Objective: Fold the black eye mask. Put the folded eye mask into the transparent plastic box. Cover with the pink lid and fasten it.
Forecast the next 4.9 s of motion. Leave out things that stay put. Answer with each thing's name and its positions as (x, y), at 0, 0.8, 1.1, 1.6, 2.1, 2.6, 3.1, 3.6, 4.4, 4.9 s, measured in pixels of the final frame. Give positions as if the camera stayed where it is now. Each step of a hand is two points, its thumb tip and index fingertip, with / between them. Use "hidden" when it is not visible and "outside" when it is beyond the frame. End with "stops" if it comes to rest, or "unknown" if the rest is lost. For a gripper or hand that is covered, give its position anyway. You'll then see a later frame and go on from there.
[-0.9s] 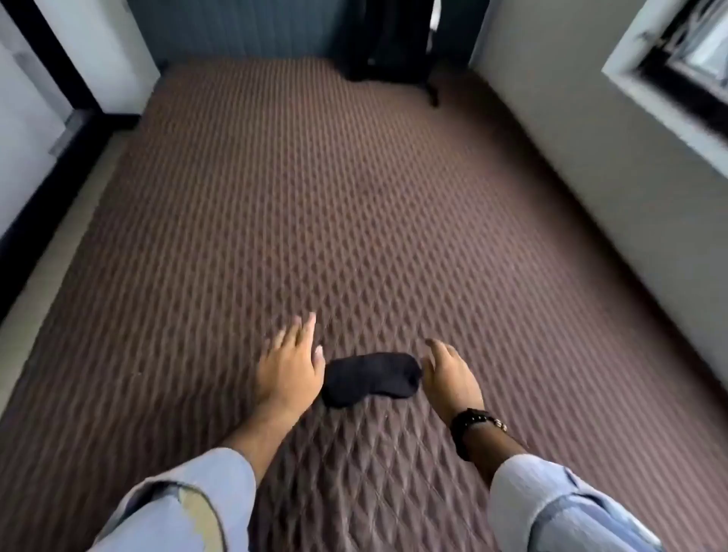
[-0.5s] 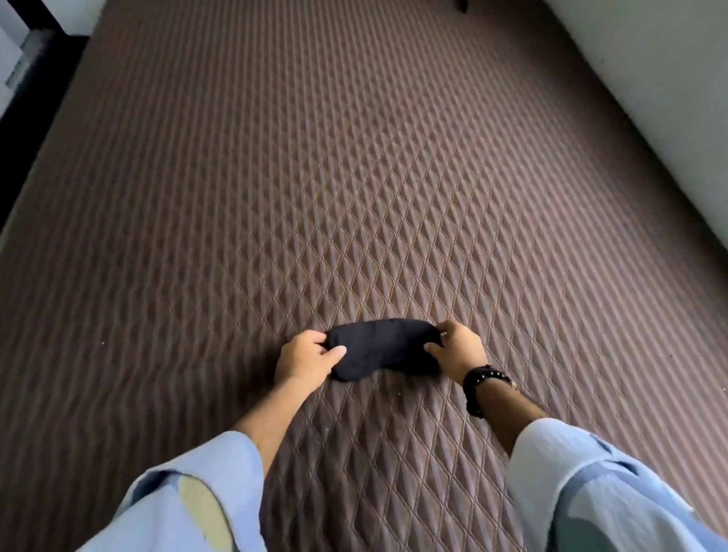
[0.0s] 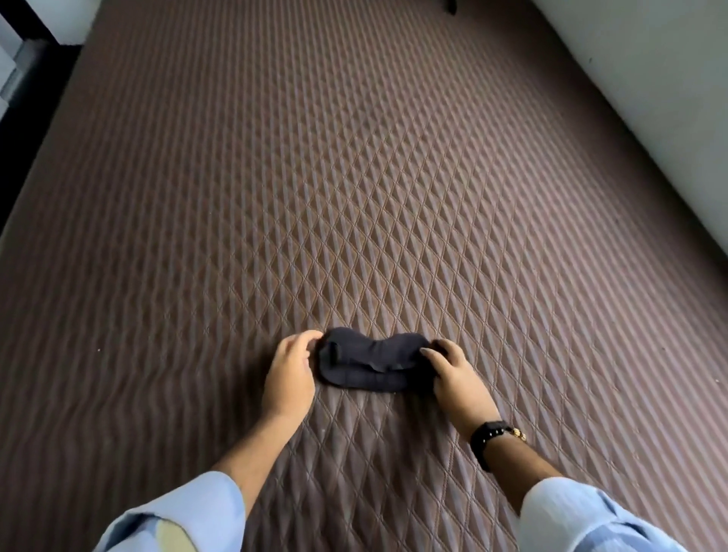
black eye mask: (377, 363) (410, 361) (415, 359) outside hidden hidden hidden hidden hidden hidden
left hand: (302, 361)/(318, 340) (393, 356)/(394, 346) (410, 378)/(385, 364) outside unknown
right hand: (430, 366)/(421, 347) (467, 383)/(461, 378) (431, 368)/(435, 369) outside unknown

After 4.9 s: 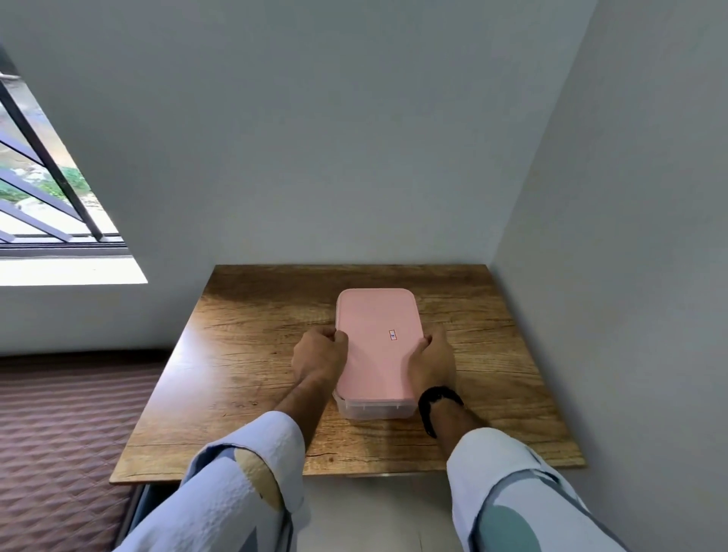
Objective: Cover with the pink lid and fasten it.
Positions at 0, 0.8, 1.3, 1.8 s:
left hand: (339, 329)/(336, 330) (344, 326)/(337, 300) (347, 321)/(335, 307) (347, 310)/(336, 287)
right hand: (427, 338)/(423, 340) (411, 314)/(414, 295) (410, 319)/(415, 297) (409, 319)/(413, 298)

